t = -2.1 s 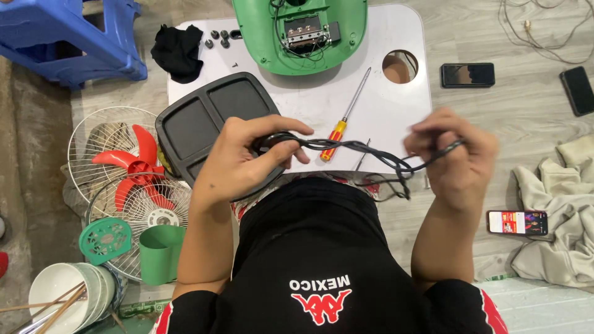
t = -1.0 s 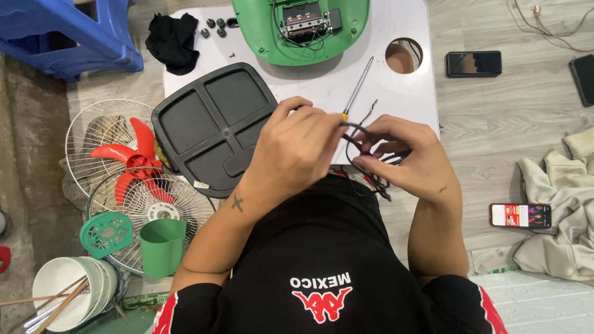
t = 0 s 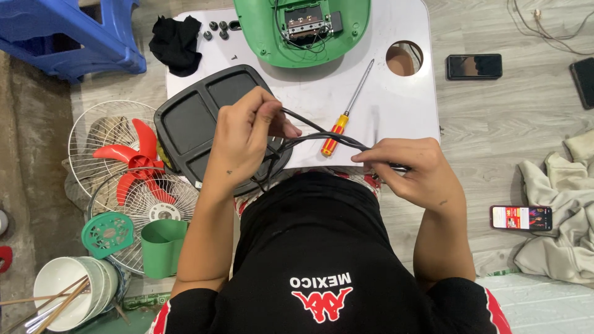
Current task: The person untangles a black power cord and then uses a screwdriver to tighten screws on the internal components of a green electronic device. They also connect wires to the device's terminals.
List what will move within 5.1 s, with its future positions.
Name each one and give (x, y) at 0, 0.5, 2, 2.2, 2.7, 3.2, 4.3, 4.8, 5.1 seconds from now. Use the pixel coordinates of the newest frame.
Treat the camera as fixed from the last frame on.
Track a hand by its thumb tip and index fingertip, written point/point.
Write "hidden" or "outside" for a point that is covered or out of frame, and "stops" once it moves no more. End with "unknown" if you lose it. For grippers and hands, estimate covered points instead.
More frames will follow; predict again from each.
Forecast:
black power cord: (332, 137) (323, 139) (376, 134) (376, 113) (341, 112) (354, 140) (308, 124) (365, 121) (358, 112)
left hand: (278, 97)/(284, 117) (258, 91)/(271, 114) (260, 64)/(275, 76) (252, 51)/(264, 67) (220, 53)/(230, 68) (247, 90)/(253, 104) (184, 72)/(183, 65) (317, 173)/(328, 119) (361, 163)/(343, 134)
right hand: (371, 157)/(355, 161) (362, 161)/(353, 144) (463, 150)/(484, 103) (450, 135)/(465, 151) (434, 151)/(447, 162) (420, 136)/(422, 144) (407, 143)/(407, 145) (451, 96)/(443, 98) (442, 94)/(433, 94)

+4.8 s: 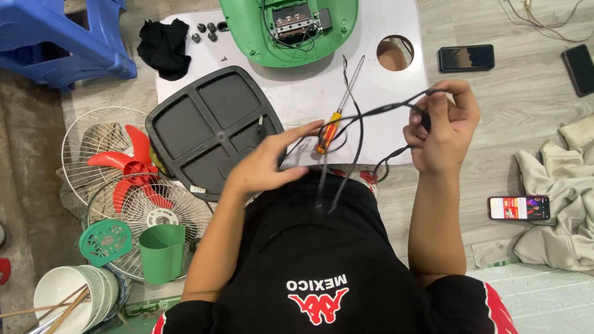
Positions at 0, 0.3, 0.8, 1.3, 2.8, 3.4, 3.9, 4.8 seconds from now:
black power cord: (357, 118) (350, 108) (357, 113) (363, 104) (287, 109) (296, 119) (287, 133) (284, 106)
left hand: (311, 172)/(320, 117) (354, 160)/(336, 132) (314, 213)/(329, 199) (317, 123)/(319, 132) (148, 99)/(165, 110) (156, 95)/(170, 105) (150, 94)/(166, 108) (161, 104)/(174, 119)
right hand: (443, 89)/(434, 91) (433, 87)/(425, 87) (468, 71)/(463, 75) (445, 90)/(431, 83) (456, 99)/(465, 44) (502, 107)/(468, 83) (470, 154)/(482, 104) (519, 129)/(511, 114)

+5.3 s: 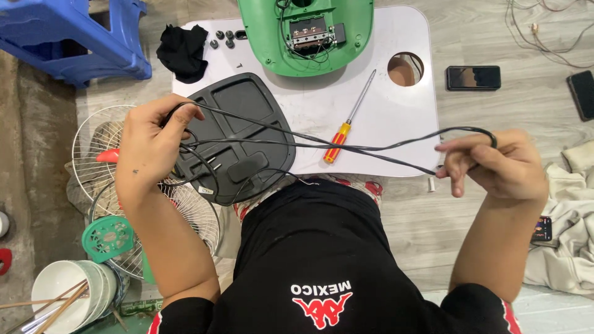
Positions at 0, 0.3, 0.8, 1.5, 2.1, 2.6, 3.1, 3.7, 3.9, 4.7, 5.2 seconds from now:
black power cord: (320, 144) (300, 132) (290, 127) (339, 118) (357, 121) (347, 125) (276, 102) (291, 116) (323, 140) (358, 138) (349, 141)
left hand: (190, 107)/(202, 120) (189, 105)/(201, 116) (236, 110)/(237, 125) (291, 128)/(296, 101) (292, 96)/(284, 91) (275, 75)/(271, 81) (167, 32)/(180, 39) (231, 57)/(234, 57) (303, 77)/(303, 79) (339, 144)/(338, 122) (315, 147)/(328, 125)
right hand: (475, 150)/(445, 147) (491, 145)/(482, 139) (433, 196)/(422, 182) (446, 150)/(470, 119) (496, 122)/(584, 166) (383, 191)/(394, 197) (381, 170)/(371, 164) (434, 156)/(420, 144) (360, 151)/(361, 100) unknown

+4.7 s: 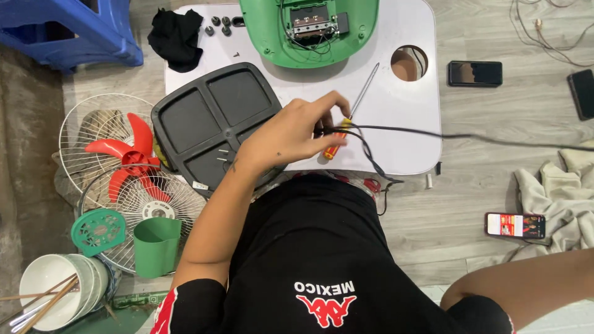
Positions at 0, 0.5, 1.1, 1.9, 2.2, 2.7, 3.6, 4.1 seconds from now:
black power cord: (362, 135) (351, 137) (334, 136) (326, 124) (321, 116) (321, 114) (338, 122) (338, 117)
left hand: (342, 141)/(341, 118) (315, 142)/(329, 119) (316, 135)/(325, 116) (312, 140)/(311, 140) (317, 147)/(308, 129) (266, 116)/(277, 136) (184, 135)/(196, 144) (250, 161)/(232, 172)

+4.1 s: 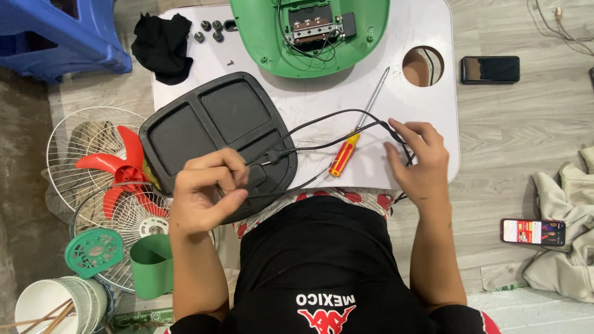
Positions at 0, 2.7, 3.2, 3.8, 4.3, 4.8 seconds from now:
black power cord: (348, 135) (356, 201) (352, 200) (282, 203) (296, 208) (369, 190)
left hand: (250, 192)/(230, 203) (80, 275)/(63, 261) (211, 295)/(213, 280) (70, 292)/(91, 285) (181, 191)/(192, 196) (187, 195)/(198, 198)
right hand: (386, 141)/(389, 120) (587, 137)/(593, 123) (488, 188)/(488, 183) (331, 246)/(316, 199) (342, 226)/(324, 224) unknown

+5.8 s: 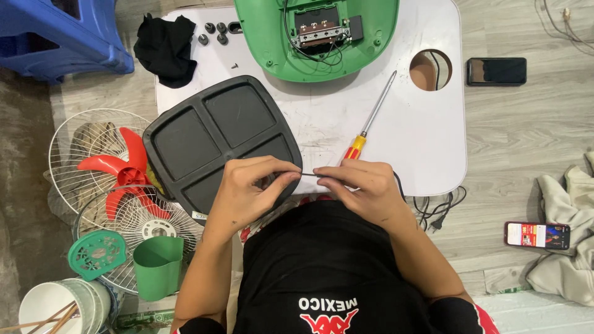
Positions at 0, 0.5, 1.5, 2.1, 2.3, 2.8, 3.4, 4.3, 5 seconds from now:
black power cord: (401, 186) (401, 180) (423, 203) (422, 202) (423, 203) (422, 204) (418, 204) (404, 205) (431, 199)
left hand: (295, 171)/(301, 172) (305, 163)/(307, 168) (300, 155)/(303, 171) (307, 162)/(308, 150) (295, 154)/(304, 156) (302, 163)/(308, 165) (296, 148)/(303, 151) (295, 157)/(299, 155) (369, 163)/(363, 119)
right hand: (319, 178)/(315, 172) (324, 168)/(317, 160) (318, 164)/(316, 161) (325, 159)/(325, 156) (327, 162)/(329, 158) (327, 164)/(328, 162) (312, 174)/(310, 171) (398, 122)/(399, 118) (429, 81)/(426, 82)

